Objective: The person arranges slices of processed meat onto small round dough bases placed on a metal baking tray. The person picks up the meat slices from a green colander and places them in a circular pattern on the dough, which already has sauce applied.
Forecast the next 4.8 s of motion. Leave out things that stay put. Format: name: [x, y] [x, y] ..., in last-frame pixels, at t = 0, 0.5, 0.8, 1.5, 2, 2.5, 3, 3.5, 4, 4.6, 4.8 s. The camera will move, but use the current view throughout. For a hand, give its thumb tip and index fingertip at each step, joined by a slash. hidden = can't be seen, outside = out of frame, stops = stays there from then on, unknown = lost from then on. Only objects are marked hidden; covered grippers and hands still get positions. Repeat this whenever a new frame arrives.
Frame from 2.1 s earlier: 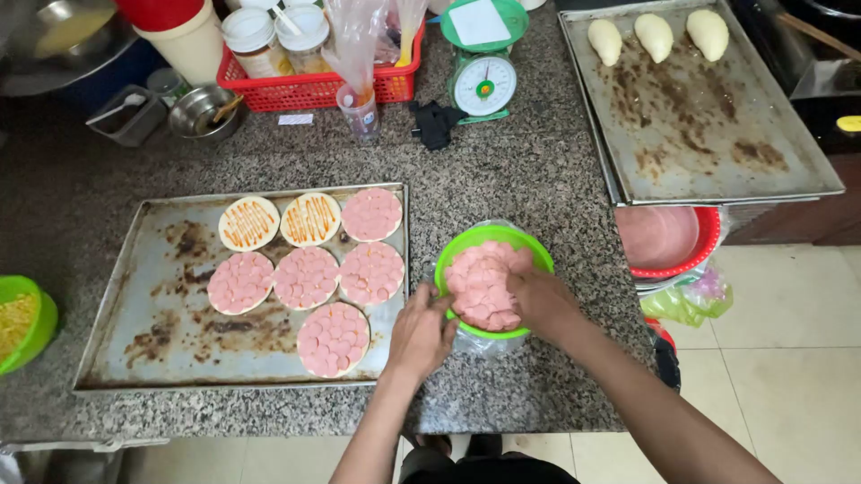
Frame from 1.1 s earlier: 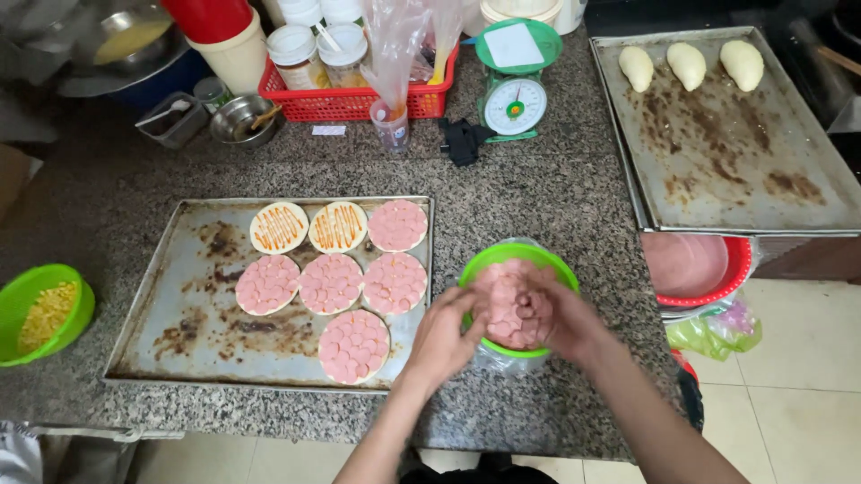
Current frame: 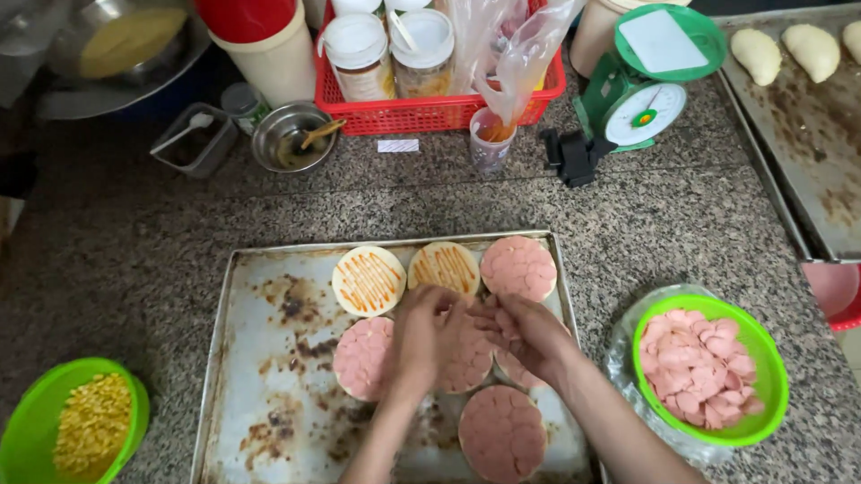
handful of pink meat slices: [503, 323] [497, 285] [498, 285] [500, 284] [490, 280] [478, 293] [470, 294] [472, 293] [492, 283] [485, 282] [481, 285]
left hand: [465, 302]/[459, 305] [443, 251]/[443, 253] [441, 249]/[437, 250] [441, 250]/[436, 254] [447, 245]/[437, 254] [468, 284]/[474, 272] [457, 288]/[458, 284] [455, 284]/[452, 285] [447, 258]/[444, 261] [450, 262]/[443, 270] [473, 278]/[472, 272]
right hand: [498, 289]/[483, 301] [498, 276]/[488, 265] [499, 274]/[493, 272] [492, 270]/[488, 273] [487, 260]/[474, 268] [467, 294]/[460, 290] [463, 290]/[453, 286] [465, 288]/[461, 294] [483, 275]/[484, 277] [484, 267]/[475, 271] [478, 274]/[472, 273]

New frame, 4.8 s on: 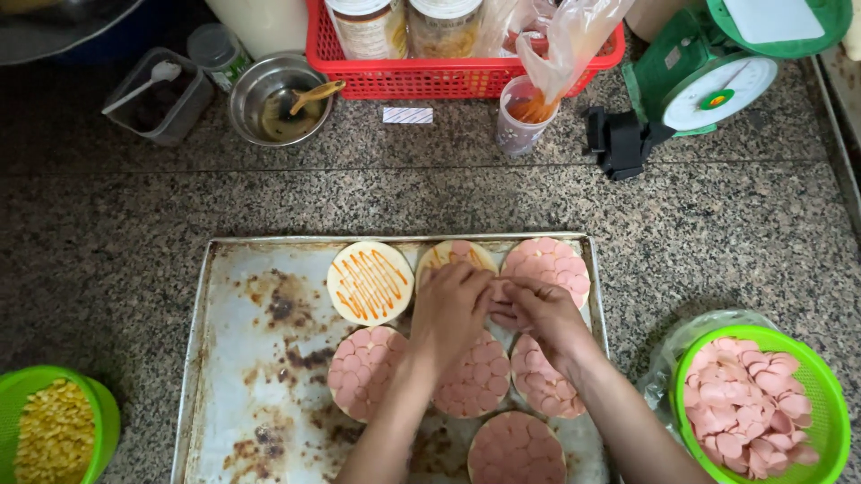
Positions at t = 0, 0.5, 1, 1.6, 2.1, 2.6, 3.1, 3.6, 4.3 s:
handful of pink meat slices: [503, 297] [512, 301] [505, 305] [496, 305] [506, 306] [503, 309] [489, 321] [516, 318] [494, 320]
left hand: [495, 293]/[494, 283] [438, 277]/[438, 277] [454, 277]/[448, 286] [491, 293]/[484, 286] [457, 303]/[456, 308] [458, 296]/[449, 299] [471, 315]/[469, 311] [461, 316]/[453, 318] [484, 316]/[484, 298]
right hand: [500, 286]/[493, 280] [506, 281]/[498, 288] [507, 294]/[500, 293] [495, 300]/[488, 292] [495, 304]/[492, 296] [498, 306]/[495, 296] [494, 313]/[483, 304] [520, 303]/[506, 299] [496, 308]/[490, 302]

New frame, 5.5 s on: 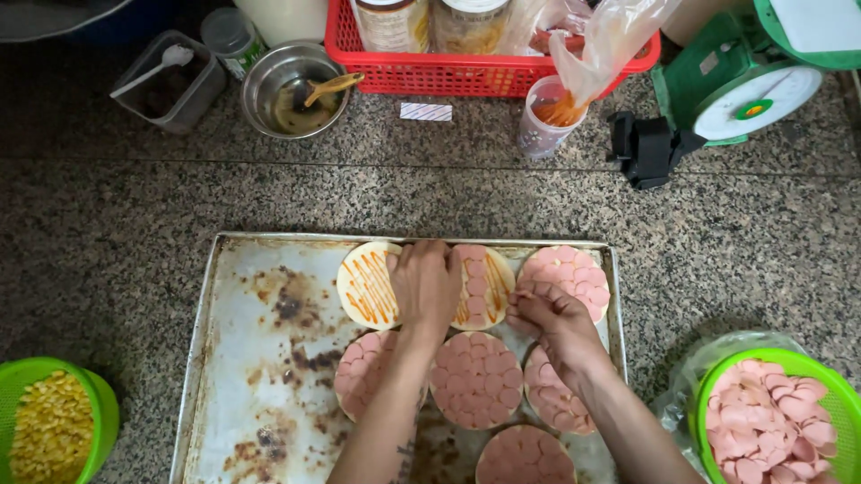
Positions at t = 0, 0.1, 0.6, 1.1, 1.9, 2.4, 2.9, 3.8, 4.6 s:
handful of pink meat slices: [522, 305] [523, 303] [523, 298] [519, 324] [507, 326] [508, 305] [515, 319] [502, 341] [501, 323]
left hand: [455, 258]/[446, 262] [455, 257]/[446, 262] [459, 255]/[450, 264] [508, 303]/[501, 301] [488, 308]/[486, 302] [422, 277]/[422, 280] [443, 263]/[436, 264] [483, 325]/[487, 309] [437, 283]/[428, 286]
right hand: [520, 301]/[517, 287] [521, 297]/[516, 287] [533, 282]/[515, 295] [517, 283]/[503, 300] [510, 291]/[479, 296] [507, 294]/[502, 299] [520, 285]/[513, 304] [488, 307]/[497, 338] [499, 313]/[485, 310]

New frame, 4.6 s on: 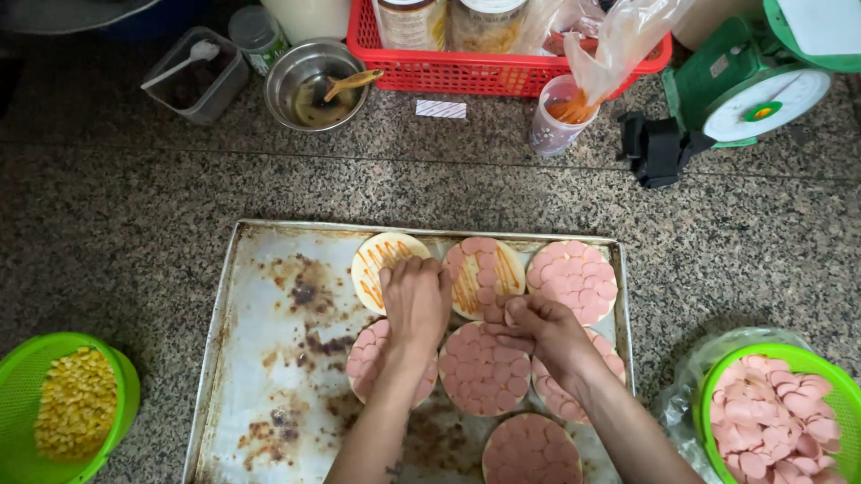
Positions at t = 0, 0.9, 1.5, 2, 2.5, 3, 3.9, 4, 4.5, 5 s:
handful of pink meat slices: [510, 313] [507, 315] [505, 307] [496, 324] [494, 333] [507, 318] [499, 316] [498, 315] [491, 327] [510, 316]
left hand: [448, 274]/[439, 277] [500, 314]/[500, 298] [452, 302]/[448, 306] [474, 321]/[474, 316] [484, 319]/[477, 313] [469, 301]/[467, 301] [448, 289]/[440, 297] [446, 291]/[440, 301] [480, 325]/[479, 324] [462, 303]/[460, 307]
right hand: [508, 304]/[495, 301] [508, 295]/[496, 288] [512, 297]/[501, 295] [498, 301]/[484, 305] [483, 319]/[478, 317] [498, 318]/[492, 298] [500, 317]/[496, 303] [497, 321]/[494, 303] [488, 326]/[484, 311] [506, 311]/[505, 305]

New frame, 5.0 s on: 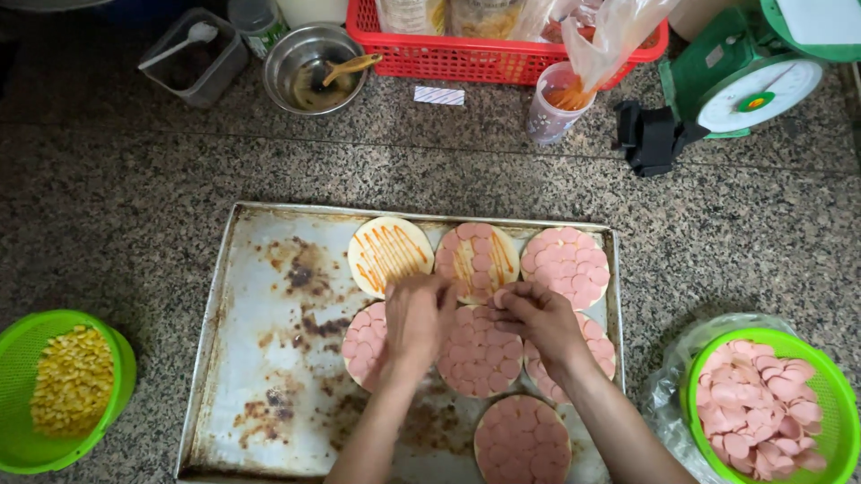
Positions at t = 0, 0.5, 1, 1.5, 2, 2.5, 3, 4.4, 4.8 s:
green plastic colander: [772, 409] [772, 409] [772, 409] [772, 409] [772, 409] [772, 409] [772, 409] [772, 409] [744, 398]
left hand: [457, 286]/[454, 291] [452, 284]/[443, 288] [456, 291]/[451, 294] [466, 295]/[463, 294] [466, 292]/[456, 298] [489, 290]/[486, 282] [458, 248]/[460, 247] [565, 346]/[555, 343] [684, 422]/[686, 408]
right hand: [500, 296]/[499, 290] [498, 297]/[493, 291] [507, 298]/[499, 281] [522, 292]/[517, 280] [514, 293]/[504, 288] [491, 294]/[489, 280] [503, 289]/[496, 283] [694, 364]/[679, 354] [831, 420]/[825, 399]

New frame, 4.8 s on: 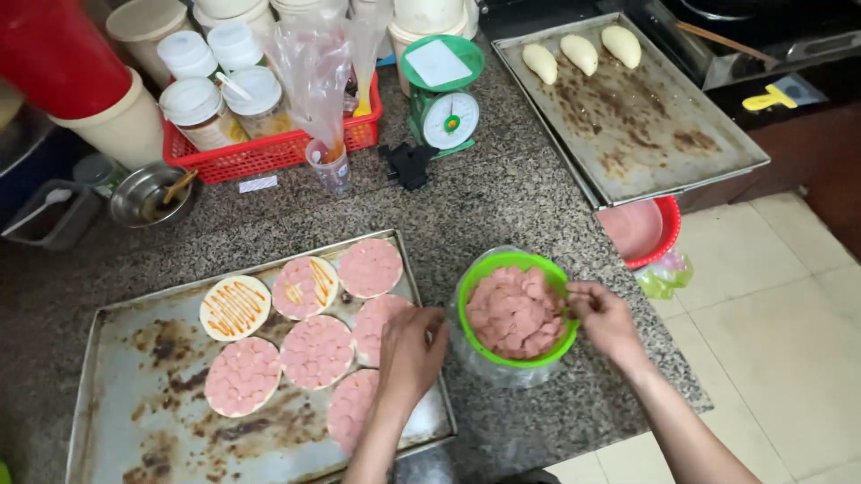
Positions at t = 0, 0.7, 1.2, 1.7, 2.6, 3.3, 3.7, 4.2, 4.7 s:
handful of pink meat slices: hidden hidden [540, 282] [481, 309] [336, 311] [343, 311] [334, 305] [335, 300] [343, 305]
left hand: [445, 330]/[447, 321] [490, 356]/[486, 338] [497, 343]/[493, 328] [469, 323]/[471, 309] [271, 312]/[275, 314] [298, 287]/[298, 293] [296, 291]/[298, 295] [298, 283]/[299, 289] [272, 296]/[274, 297]
right hand: [572, 299]/[566, 287] [545, 289]/[531, 262] [533, 283]/[536, 268] [483, 296]/[471, 287] [328, 299]/[325, 295] [337, 306]/[335, 300] [331, 298]/[327, 291] [331, 296]/[334, 291] [339, 293]/[337, 295]

